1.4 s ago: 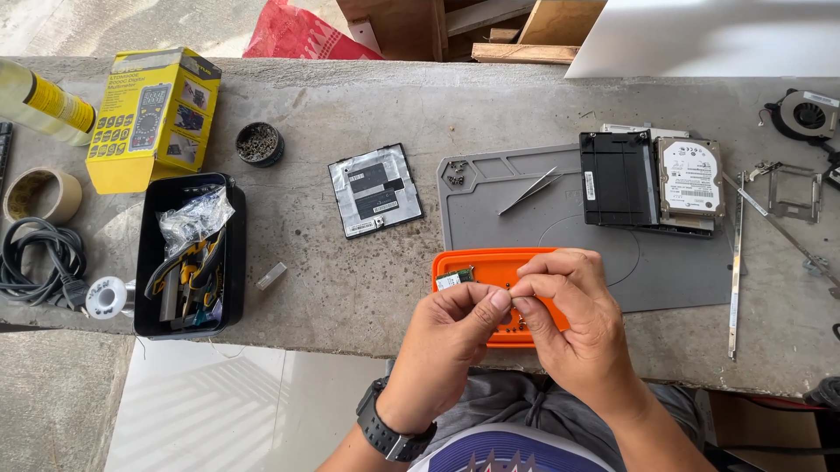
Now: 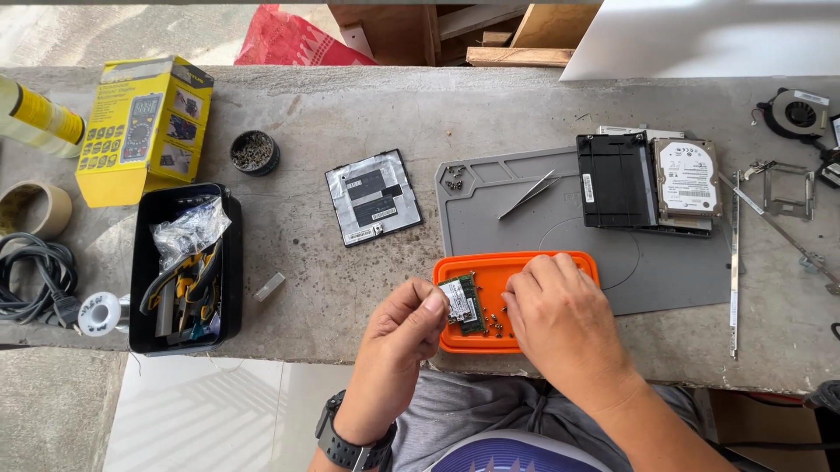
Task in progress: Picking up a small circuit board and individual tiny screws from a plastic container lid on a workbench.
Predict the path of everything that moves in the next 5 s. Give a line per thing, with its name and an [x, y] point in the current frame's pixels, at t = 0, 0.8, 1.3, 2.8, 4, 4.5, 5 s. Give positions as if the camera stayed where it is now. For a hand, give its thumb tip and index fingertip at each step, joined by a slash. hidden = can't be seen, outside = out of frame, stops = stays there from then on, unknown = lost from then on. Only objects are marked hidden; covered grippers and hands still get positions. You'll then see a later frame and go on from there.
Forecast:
left hand: [438, 300]/[435, 321] [462, 305]/[465, 315] [460, 306]/[465, 313] [464, 309]/[470, 319] [497, 309]/[495, 323] [527, 294]/[528, 311] [520, 297]/[522, 318]
right hand: [510, 291]/[521, 295] [538, 282]/[537, 280] [522, 287]/[522, 282] [544, 303]/[534, 306] [545, 307]/[546, 311] [544, 299]/[541, 295] [538, 311]/[532, 307]

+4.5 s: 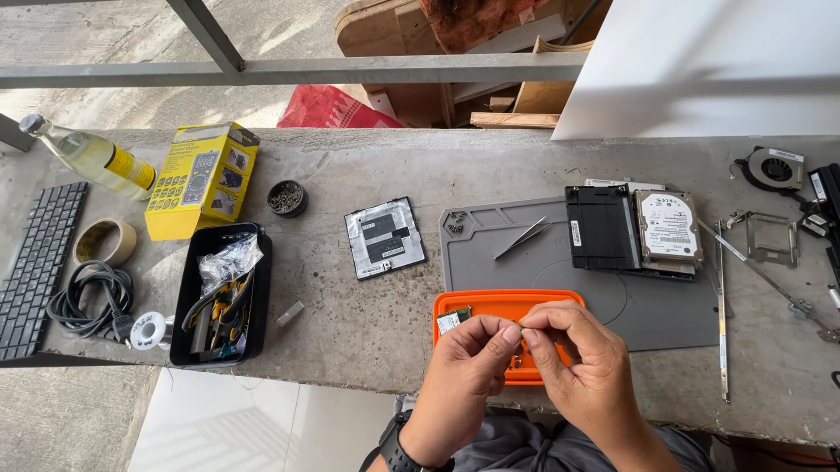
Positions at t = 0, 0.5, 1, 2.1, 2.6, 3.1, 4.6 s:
tiny metal screw: [520, 326] [515, 334] [512, 331] [514, 338] [513, 343] [512, 342] [538, 331]
left hand: [516, 327]/[517, 344] [510, 331]/[513, 350] [509, 329]/[508, 350] [504, 341]/[506, 344] [506, 344]/[509, 345] [510, 344]/[508, 346] [470, 337]/[472, 346]
right hand: [530, 332]/[528, 328] [522, 341]/[517, 338] [520, 341]/[517, 337] [524, 343]/[520, 337] [520, 345]/[520, 344] [523, 341]/[522, 351] [544, 334]/[542, 339]

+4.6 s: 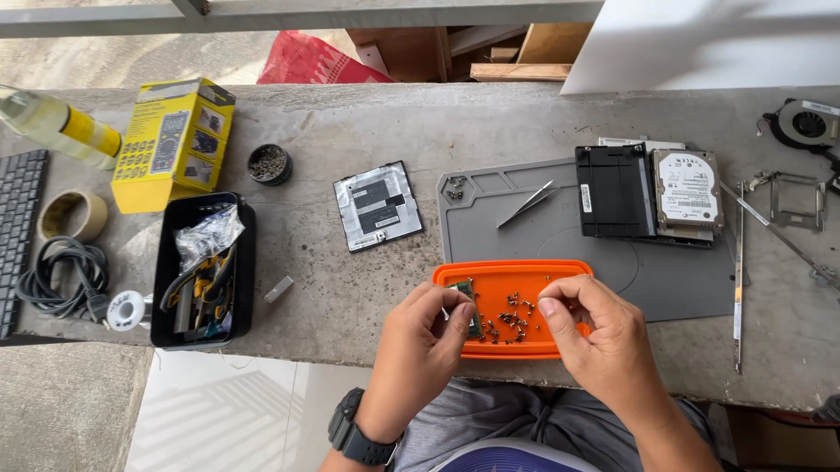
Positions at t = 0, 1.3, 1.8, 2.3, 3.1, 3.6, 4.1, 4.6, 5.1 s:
tiny metal screw: [539, 300] [553, 322] [541, 326] [555, 325] [538, 306] [541, 306] [543, 308] [541, 311] [543, 315]
left hand: [467, 308]/[469, 317] [482, 325]/[484, 325] [511, 335]/[498, 349] [492, 352]/[501, 350] [523, 306]/[515, 324] [533, 303]/[532, 319] [534, 306]/[532, 319] [531, 307]/[533, 318] [537, 314]/[538, 325]
right hand: [546, 304]/[544, 309] [562, 325]/[557, 318] [553, 327]/[550, 323] [563, 325]/[561, 323] [551, 312]/[546, 308] [555, 309]/[550, 308] [554, 311]/[552, 309] [550, 315]/[549, 317] [556, 314]/[555, 339]

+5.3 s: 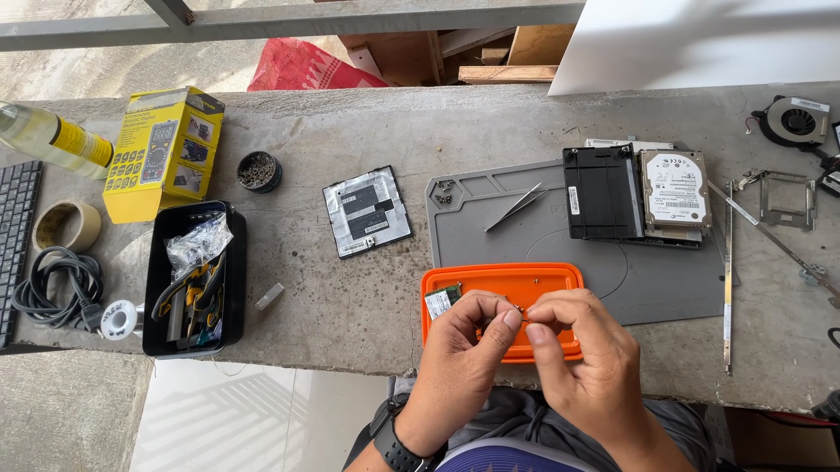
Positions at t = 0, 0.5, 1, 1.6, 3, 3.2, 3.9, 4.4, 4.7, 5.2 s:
tiny metal screw: [525, 316] [530, 321] [540, 314] [524, 315] hidden hidden [525, 328] [540, 326] [542, 328] [548, 329]
tiny metal screw: [518, 309] [522, 317] [437, 180] [438, 195] hidden hidden hidden hidden hidden hidden
left hand: [515, 312]/[516, 324] [524, 322]/[523, 337] [437, 180]/[431, 185] [436, 201]/[435, 198] [433, 338]/[435, 329] [436, 339]/[438, 329] [457, 344]/[463, 341] [470, 349]/[468, 357] [453, 361]/[470, 363] [452, 352]/[470, 355]
right hand: [539, 323]/[534, 318] [539, 319]/[536, 346] [547, 311]/[546, 330] [530, 319]/[528, 315] [492, 322]/[491, 327] [491, 323]/[484, 324] [536, 328]/[531, 332] [551, 329]/[549, 325] [553, 333]/[549, 330] [555, 332]/[554, 330]

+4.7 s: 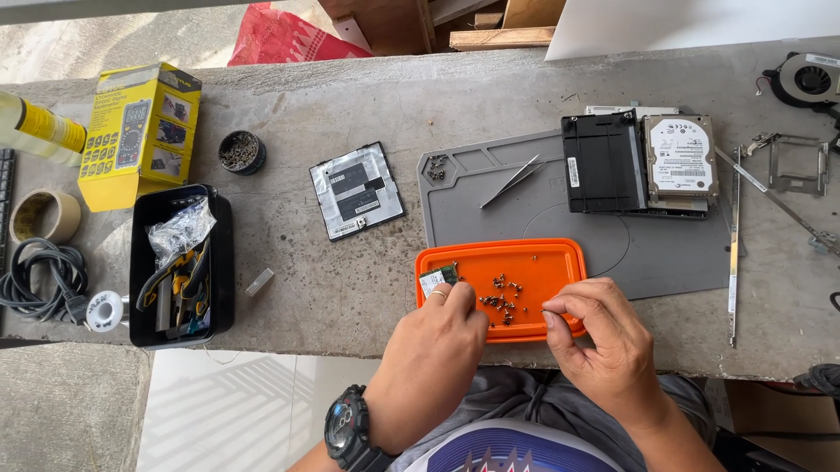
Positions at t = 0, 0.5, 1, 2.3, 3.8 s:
tiny metal screw: [542, 307] [548, 308] [548, 308] [515, 306] [516, 314]
left hand: [451, 343]/[468, 344] [450, 333]/[468, 335] [478, 312]/[468, 329] [509, 306]/[508, 315] [506, 313]/[508, 317]
right hand: [553, 311]/[549, 309] [556, 310]/[554, 309] [557, 310]/[553, 308] [526, 312]/[525, 309] [528, 316]/[524, 318]

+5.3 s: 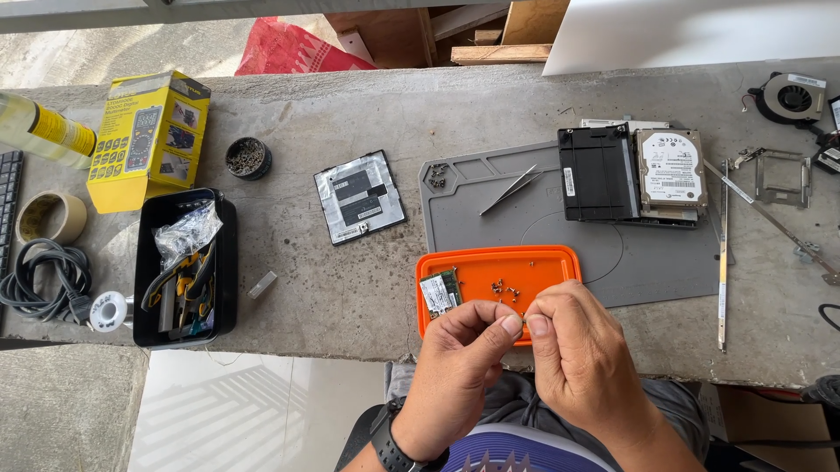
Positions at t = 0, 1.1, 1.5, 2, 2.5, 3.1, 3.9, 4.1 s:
tiny metal screw: [525, 320] [519, 320] [540, 311] [536, 312] [526, 317] [517, 323] stops
tiny metal screw: [520, 319] [516, 319] [473, 302] [486, 304] [505, 316] [513, 320] [513, 313] [512, 313]
left hand: [514, 318]/[516, 325] [517, 325]/[510, 332] [474, 312]/[473, 316] [486, 312]/[488, 322] [499, 316]/[509, 323] [507, 318]/[518, 322] [508, 312]/[518, 323] [506, 313]/[511, 321]

